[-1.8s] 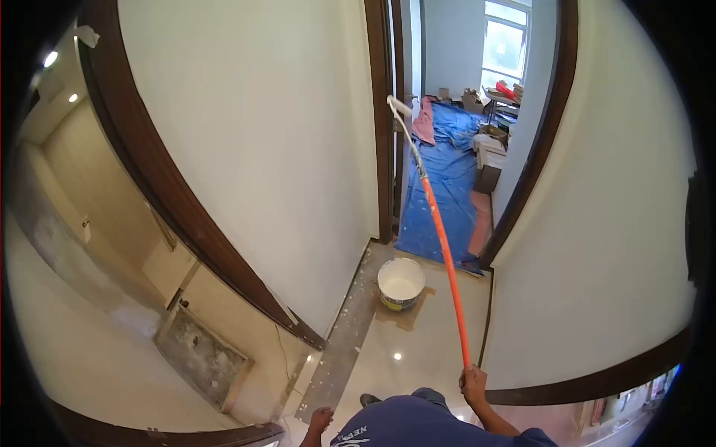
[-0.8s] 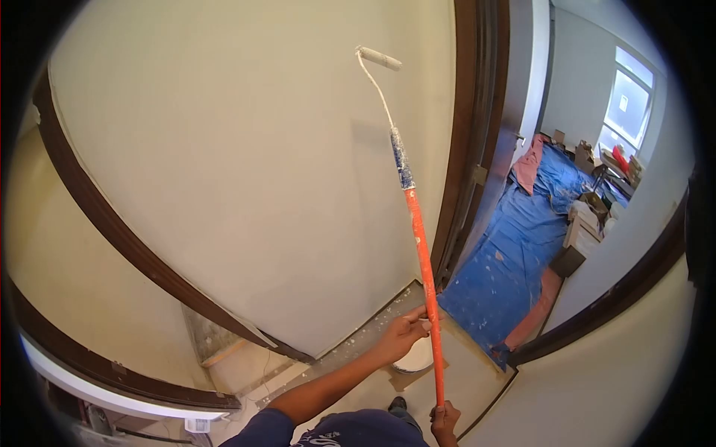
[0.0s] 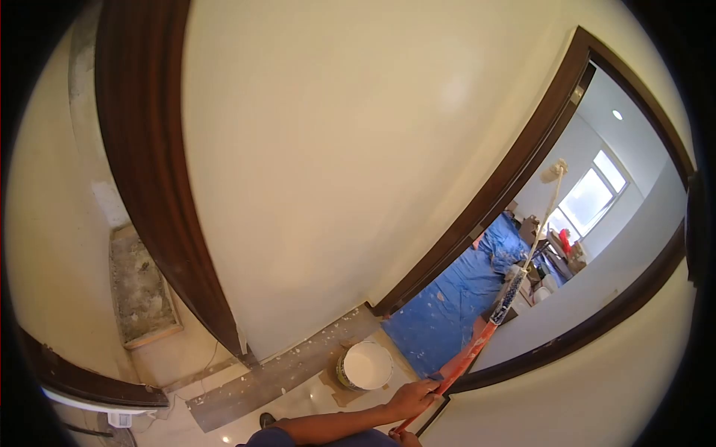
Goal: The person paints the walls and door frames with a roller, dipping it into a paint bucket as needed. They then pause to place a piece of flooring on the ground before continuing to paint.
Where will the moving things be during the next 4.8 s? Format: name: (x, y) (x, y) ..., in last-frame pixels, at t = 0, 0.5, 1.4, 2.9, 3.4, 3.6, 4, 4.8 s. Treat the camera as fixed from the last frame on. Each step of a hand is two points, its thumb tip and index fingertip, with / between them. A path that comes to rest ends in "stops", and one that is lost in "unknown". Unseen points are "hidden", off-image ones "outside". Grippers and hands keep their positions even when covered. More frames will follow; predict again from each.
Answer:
paint roller with orange extension pole: (489, 330) (464, 335) (450, 239) (422, 278) (402, 306) (400, 305) (430, 275) (404, 315)
left hand: (437, 396)/(441, 383) (393, 403)/(399, 391) (413, 327)/(409, 321) (397, 351)/(394, 339) (392, 374)/(387, 363) (391, 374)/(387, 363) (418, 337)/(413, 328) (403, 370)/(396, 362)
right hand: (394, 433)/(393, 437) (357, 439)/(360, 438) (387, 389)/(385, 393) (359, 425)/(354, 431) (365, 436)/(361, 444) (370, 432)/(362, 439) (390, 406)/(382, 418) (386, 435)/outside

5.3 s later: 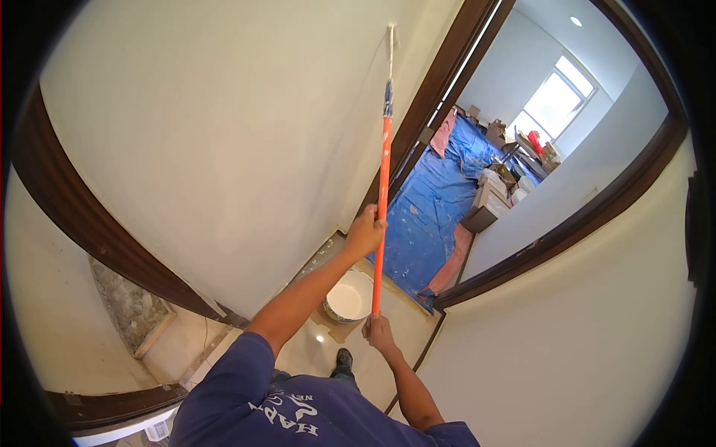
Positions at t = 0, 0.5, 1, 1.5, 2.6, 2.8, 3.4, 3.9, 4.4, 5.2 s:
paint roller with orange extension pole: (385, 165) (363, 205) (347, 256) (356, 240) (357, 241) (366, 222) (331, 244) (326, 272) (314, 194) (370, 328)
left hand: (383, 223)/(378, 215) (371, 275)/(367, 267) (367, 317)/(364, 309) (364, 298)/(360, 294) (361, 292)/(358, 287) (370, 281)/(367, 271) (339, 328)/(342, 323) (328, 357)/(328, 349) (293, 326)/(296, 317) (344, 365)/(345, 361)
right hand: (376, 314)/(370, 331) (380, 352)/(376, 363) (390, 375)/(390, 385) (374, 378)/(371, 393) (365, 369)/(362, 383) (363, 367)/(361, 375) (368, 379)/(368, 386) (356, 392)/(358, 397) (340, 363)/(342, 368) (418, 430)/(419, 439)

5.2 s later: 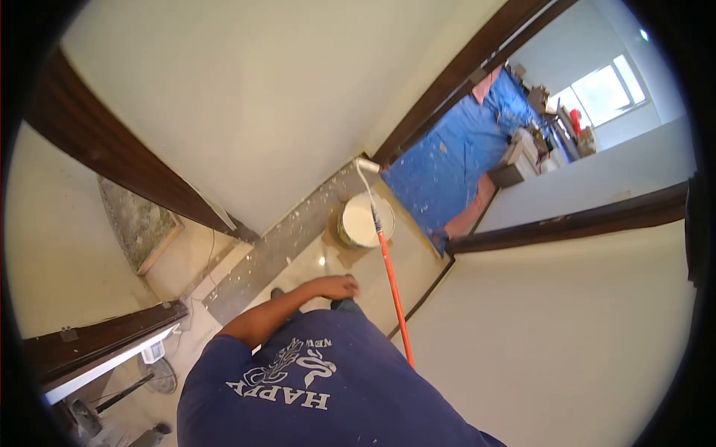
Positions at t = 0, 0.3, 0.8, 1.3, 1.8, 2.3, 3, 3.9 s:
paint roller with orange extension pole: (387, 259) (390, 278) (402, 245) (402, 243) (397, 243) (385, 253) (365, 252) (335, 232)
left hand: (357, 296)/(357, 291) (296, 292)/(292, 291) (288, 316)/(284, 311) (299, 314)/(295, 312) (295, 309)/(291, 306) (265, 317)/(264, 317) (219, 342)/(220, 341) (212, 298)/(211, 295)
right hand: (415, 379)/(412, 388) (428, 352)/(429, 362) (430, 284)/(433, 288) (437, 283)/(439, 289) (431, 281)/(436, 286) (416, 282)/(424, 288) (390, 289)/(395, 292) (307, 267)/(300, 270)

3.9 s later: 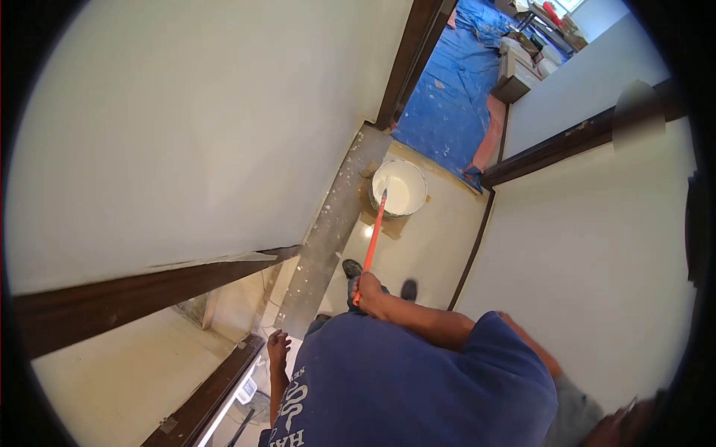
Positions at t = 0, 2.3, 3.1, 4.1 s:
left hand: (284, 334)/(281, 330) outside unknown
right hand: (362, 273)/(357, 279) outside unknown

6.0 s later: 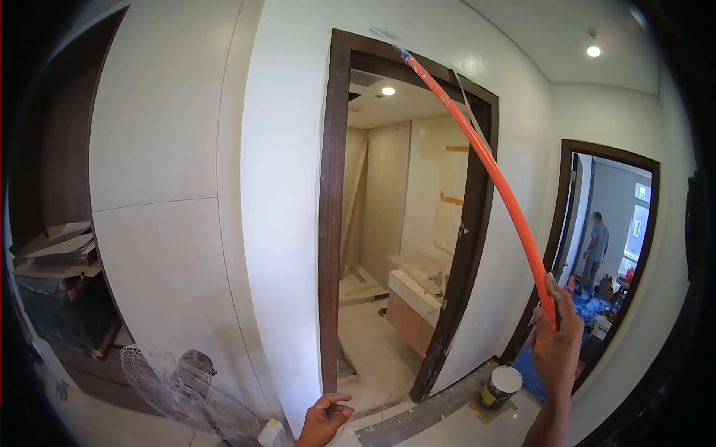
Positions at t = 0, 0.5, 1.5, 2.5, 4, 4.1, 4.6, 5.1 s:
paint roller with orange extension pole: (464, 123) (452, 5) (435, 101) outside (299, 55) (304, 91) (324, 106) (321, 193)
left hand: (350, 412)/(348, 399) (352, 413)/(351, 401) (357, 419)/(357, 407) (326, 424)/(328, 408) (318, 347)/(318, 330) (313, 315)/(314, 294) (323, 147)/(304, 137) (340, 263)/(315, 237)
right hand: (543, 309)/(548, 274) (511, 73)/(508, 59) (521, 280)/(524, 247) (435, 29)/(434, 13) (341, 177)/(350, 145) (337, 234)/(348, 203) (354, 275)/(347, 284) (357, 384)/(355, 391)

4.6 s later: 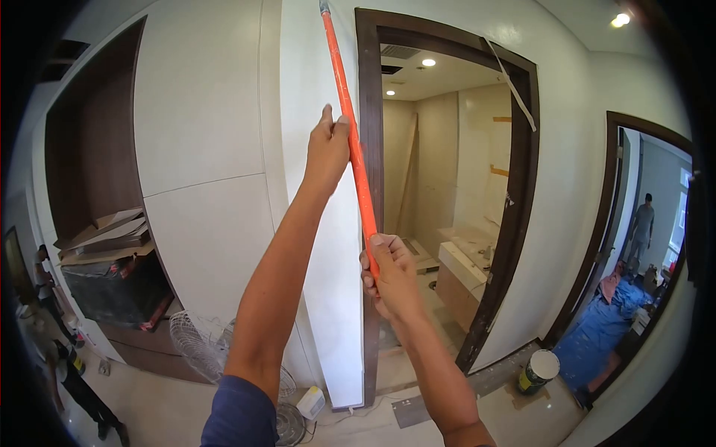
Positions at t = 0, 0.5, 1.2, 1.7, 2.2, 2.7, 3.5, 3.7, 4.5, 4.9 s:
paint roller with orange extension pole: (341, 84) (348, 162) (354, 126) (348, 241) (351, 205) (352, 171) (392, 331) (488, 337) (545, 390) (564, 362)
left hand: (346, 121)/(332, 113) (366, 226)/(346, 202) (363, 159)/(342, 143) (371, 324)/(353, 300) (369, 271)/(348, 250) (367, 224)/(345, 202) (443, 436)/(442, 421) outside/(491, 433) (527, 396)/(526, 402) (521, 373)/(517, 376)
right hand: (375, 235)/(372, 245) (379, 344)/(378, 351) (379, 294)/(378, 306) (381, 410)/(381, 413) (383, 380)/(381, 385) (381, 347)/(381, 357) outside outside (531, 446)/outside (564, 394)/(560, 401)

